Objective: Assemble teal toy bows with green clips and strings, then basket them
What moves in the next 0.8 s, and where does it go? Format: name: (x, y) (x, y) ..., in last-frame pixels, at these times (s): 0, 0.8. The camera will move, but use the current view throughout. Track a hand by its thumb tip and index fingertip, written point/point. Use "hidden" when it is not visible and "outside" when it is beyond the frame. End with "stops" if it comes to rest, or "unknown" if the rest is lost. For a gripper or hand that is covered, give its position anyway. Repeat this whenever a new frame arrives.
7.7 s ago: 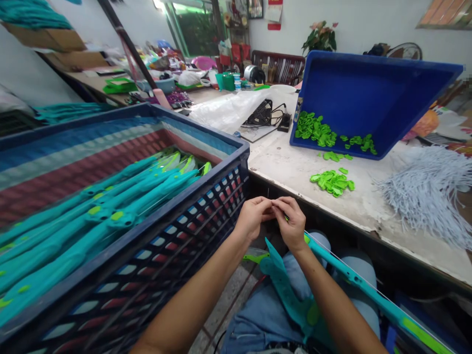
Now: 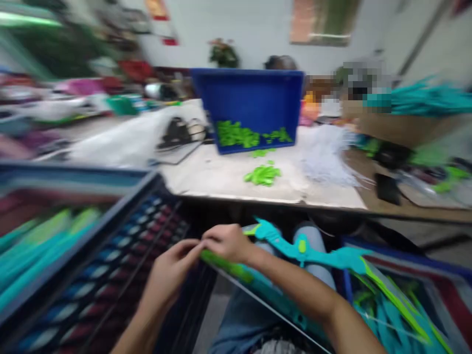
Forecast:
teal toy bow with green tips: (302, 250) (292, 248)
teal toy bow with green tips: (291, 311) (290, 321)
white bow string: (273, 311) (253, 333)
left hand: (210, 238)/(208, 242) (146, 293)/(155, 279)
right hand: (196, 246)/(194, 249) (249, 234)/(248, 231)

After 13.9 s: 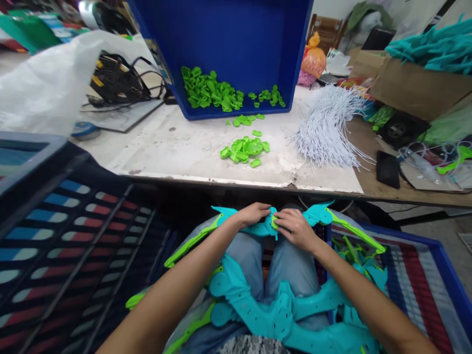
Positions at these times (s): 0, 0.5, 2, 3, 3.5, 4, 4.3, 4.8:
small green plastic clip: hidden hidden (272, 163) (277, 229) (277, 235) hidden hidden hidden
left hand: (273, 212)/(276, 211) (275, 215)/(274, 210) (276, 226)/(272, 222) (277, 221)/(279, 220) (280, 230)/(276, 219) (261, 234)/(280, 226) (260, 236)/(277, 226) (263, 239)/(272, 223)
right hand: (276, 227)/(271, 224) (269, 226)/(270, 210) (269, 165)/(276, 163) (277, 231)/(276, 223) (276, 231)/(277, 214) (305, 212)/(297, 208) (317, 169)/(318, 171) (349, 211)/(340, 211)

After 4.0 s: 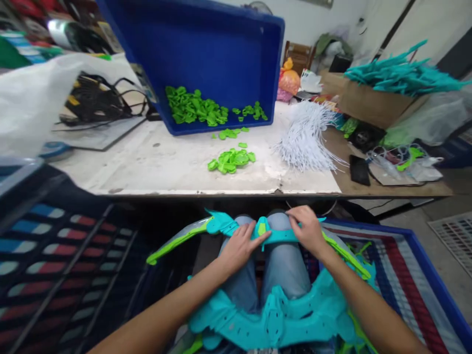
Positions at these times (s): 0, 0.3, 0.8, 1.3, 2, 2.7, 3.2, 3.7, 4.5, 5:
teal toy bow with green tips: (262, 234) (259, 232) (257, 231) (256, 233) (257, 232) (262, 235) (269, 228) (267, 226) (268, 226) (265, 231)
white bow string: hidden hidden (326, 198) (355, 223) (349, 218) (295, 246) (268, 283) (249, 231) (258, 225) (220, 244)
left hand: (254, 240)/(272, 230) (253, 242)/(269, 231) (256, 245)/(264, 228) (340, 257)/(342, 257) (367, 264)/(358, 265) (208, 231)/(206, 235) (216, 252)/(219, 256) (162, 194)/(162, 200) (174, 183)/(169, 185) (143, 215)/(149, 214)
right hand: (293, 214)/(286, 211) (302, 174)/(303, 175) (332, 209)/(324, 210) (374, 263)/(371, 265) (357, 259)/(353, 257) (355, 240)/(357, 227) (246, 237)/(233, 228) (256, 224)/(242, 217) (252, 226)/(241, 219) (150, 210)/(144, 214)

